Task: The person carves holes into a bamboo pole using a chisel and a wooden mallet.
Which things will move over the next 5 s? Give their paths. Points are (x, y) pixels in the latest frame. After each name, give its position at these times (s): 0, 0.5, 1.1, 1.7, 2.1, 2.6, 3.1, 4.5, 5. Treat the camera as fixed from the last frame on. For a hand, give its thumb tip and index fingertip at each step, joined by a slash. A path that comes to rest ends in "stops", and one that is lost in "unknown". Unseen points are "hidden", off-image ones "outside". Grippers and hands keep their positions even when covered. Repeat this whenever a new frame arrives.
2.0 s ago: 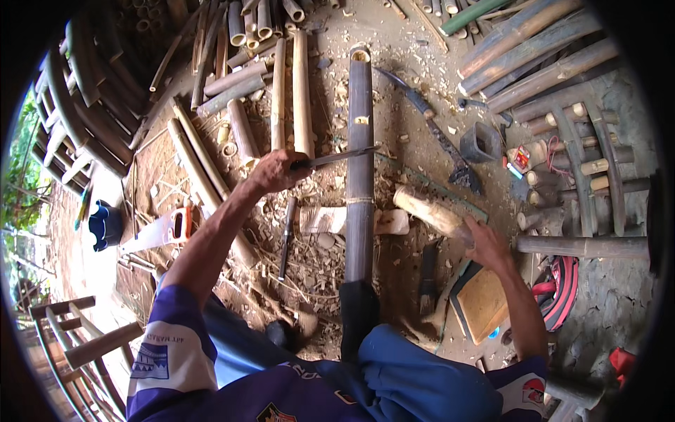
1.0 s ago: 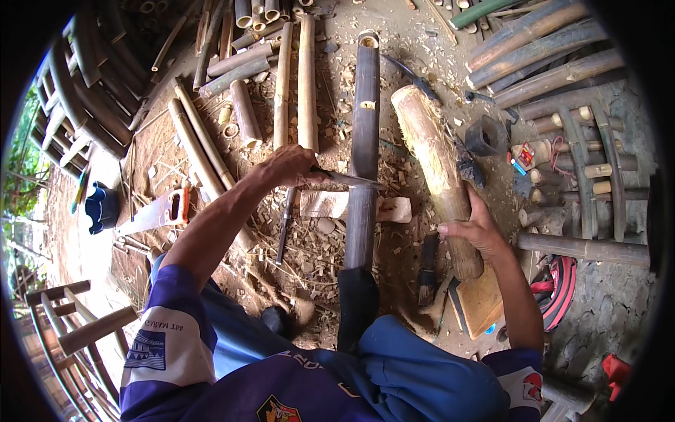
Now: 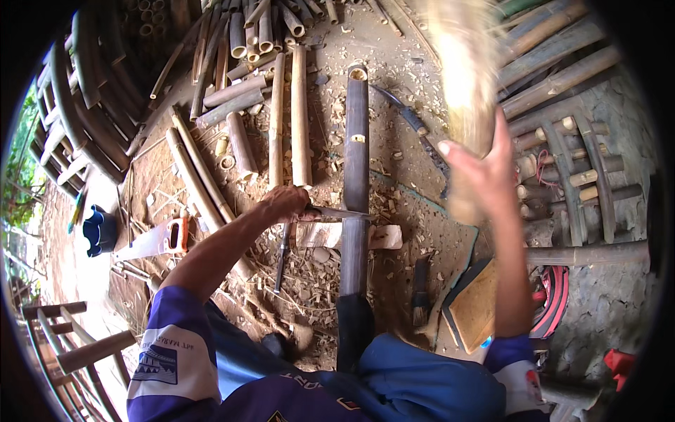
wooden club mallet: (467, 100) (492, 108) (370, 204) (388, 196) (454, 211) (438, 211) (389, 221) (392, 244) (390, 297)
straight knife with black handle: (327, 211) (333, 212) (331, 215) (333, 216) (341, 204) (332, 248) (332, 249) (327, 243) (329, 241)
left hand: (312, 211)/(298, 206) (317, 214)/(306, 214) (321, 217)/(310, 220) (316, 227)/(303, 227) (326, 201)/(312, 199) (308, 257)/(304, 243) (305, 252)/(301, 247) (302, 240)/(302, 241) (301, 239)/(303, 236)
right hand: (441, 143)/(465, 111) (461, 132)/(470, 120) (386, 234)/(392, 203) (404, 237)/(413, 196) (449, 249)/(448, 234) (435, 244)/(439, 236) (412, 269)/(418, 233) (422, 230)/(414, 217) (411, 251)/(400, 238)

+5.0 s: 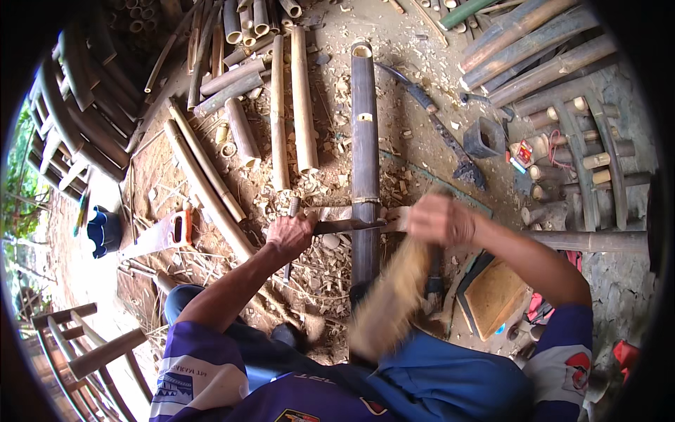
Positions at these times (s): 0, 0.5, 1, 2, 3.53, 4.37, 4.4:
wooden club mallet: (401, 283) (451, 127) (446, 163) (388, 187) (378, 273) (388, 279) (392, 268)
straight knife with black handle: (335, 226) (303, 158) (337, 199) (338, 201) (336, 228) stops
left hand: (306, 226)/(308, 223) (301, 179)/(307, 191) (332, 205)/(317, 202) (330, 203)/(310, 202) (308, 227)/(304, 229) (307, 224)/(306, 219) (308, 223)/(307, 219)
right hand: (421, 234)/(410, 220) (454, 199)/(470, 158) (437, 216)/(441, 180) (401, 213)/(405, 173) (415, 246)/(399, 216) (424, 232)/(407, 210) (423, 229)/(407, 207)

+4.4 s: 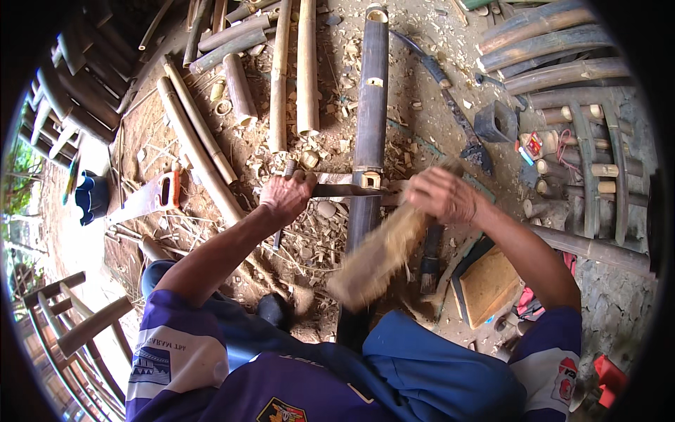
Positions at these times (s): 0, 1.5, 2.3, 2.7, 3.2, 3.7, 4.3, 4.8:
wooden club mallet: (388, 243) (521, 394) (521, 394) hidden hidden hidden hidden hidden
straight knife with black handle: (335, 191) (260, 148) stops
curved carving knife with wrapped wooden handle: (430, 260) (470, 245) (531, 155) (440, 197) (403, 225) (407, 140) (385, 234) (337, 201)
left hand: (305, 188)/(303, 183) (382, 185)/(366, 183) (369, 189)/(356, 215) (461, 277)/(487, 247) (413, 251)/(436, 219) (408, 170)/(387, 121) (398, 239)/(426, 199) (309, 219)/(305, 215)
right hand: (427, 206)/(413, 181) (462, 253)/(469, 243) (532, 162)/(526, 162) (438, 217)/(426, 199) (407, 223)/(407, 212) (399, 177)/(389, 163) (376, 226)/(379, 218) (361, 205)/(340, 206)

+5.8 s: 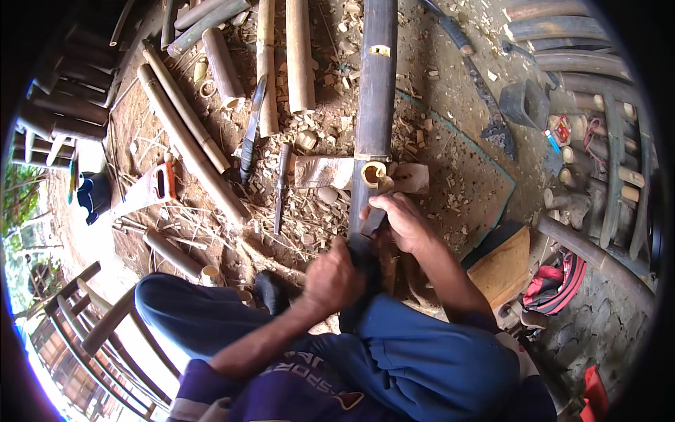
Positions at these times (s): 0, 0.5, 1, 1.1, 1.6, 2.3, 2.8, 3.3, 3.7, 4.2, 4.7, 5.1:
curved carving knife with wrapped wooden handle: (362, 243) (317, 222) (318, 223) (323, 197) (328, 227) (308, 202) (312, 211) (356, 236) (427, 207) (434, 139) (432, 181) (403, 226)
left hand: (355, 268)/(339, 249) (312, 244)/(297, 237) (311, 246)/(299, 231) (302, 202)/(294, 202) (312, 253)/(302, 241) (289, 216)/(282, 207) (296, 220)/(292, 213) (334, 276)/(315, 262) (431, 228)/(457, 200) (433, 160)/(427, 112) (445, 206)/(448, 144) (397, 245)/(432, 211)
right hand: (371, 197)/(365, 208) (349, 188)/(339, 190) (348, 188)/(335, 192) (363, 180)/(349, 177) (355, 199)/(345, 208) (349, 183)/(337, 184) (345, 185)/(333, 186) (362, 217)/(347, 210) (418, 203)/(418, 187) (410, 154)/(398, 139) (427, 196)/(417, 175) (386, 207)/(388, 195)

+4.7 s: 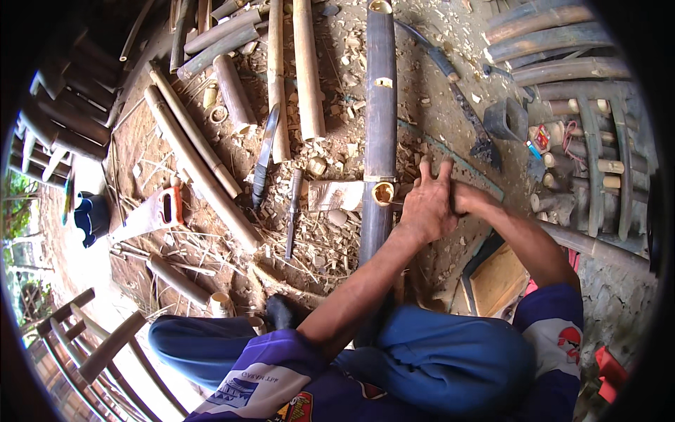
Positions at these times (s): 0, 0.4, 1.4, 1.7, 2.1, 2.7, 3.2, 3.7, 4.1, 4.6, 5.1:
curved carving knife with wrapped wooden handle: (432, 196) (409, 240) (438, 239) (435, 241) (434, 239) (435, 240) (437, 240) (427, 265) (422, 232) (425, 158) (435, 187)
long thin pale bamboo stick: (276, 76) (276, 76) (275, 56) (272, 59) (345, 102) (527, 159) (492, 136) (287, 105) (268, 109) stops
left hand: (447, 217)/(445, 161) (408, 257)/(435, 223) (297, 137)/(267, 124) (290, 142)/(283, 122) (360, 132)/(352, 110) (443, 211)/(466, 190) (450, 199)/(465, 141) (322, 119)/(288, 91) (422, 252)/(452, 224) (432, 182)/(412, 139) (434, 206)/(458, 167)
right hand: (428, 211)/(417, 193) (390, 225)/(392, 214) (427, 252)/(439, 244) (423, 246)/(437, 241) (425, 248)/(438, 238) (426, 249)/(437, 241) (427, 251)/(439, 243) (433, 248)/(420, 237) (406, 240)/(410, 221) (415, 178)/(413, 170) (426, 185)/(427, 179)

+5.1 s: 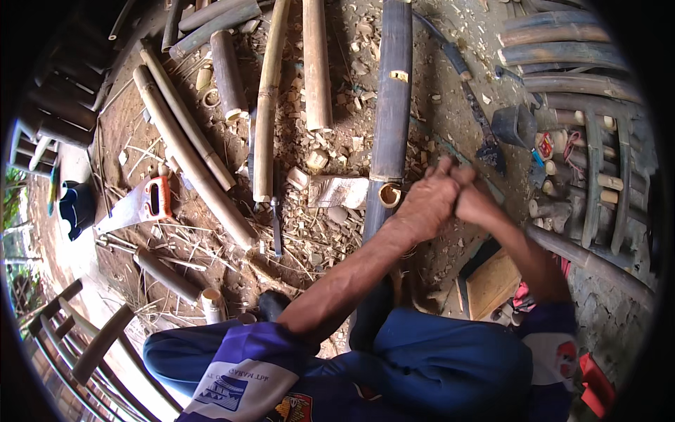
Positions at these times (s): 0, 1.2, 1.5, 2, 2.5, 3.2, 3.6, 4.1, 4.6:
curved carving knife with wrapped wooden handle: (443, 190) (447, 222) (409, 242) (346, 184) (386, 262) (374, 198) (327, 223) (365, 221) (432, 214)
left hand: (440, 211)/(470, 173) (443, 240)/(457, 204) (408, 272)/(402, 199) (314, 186)/(316, 172) (393, 283)/(373, 275) (343, 179)/(342, 179) (313, 241)/(301, 228) (349, 253)/(339, 251) (437, 240)/(469, 210)
right hand: (434, 187)/(434, 180) (422, 227)/(412, 204) (403, 222)/(386, 224) (376, 191)/(358, 192) (386, 227)/(384, 238) (385, 188)/(365, 188) (357, 199)/(342, 206) (377, 211)/(357, 213) (421, 219)/(420, 201)

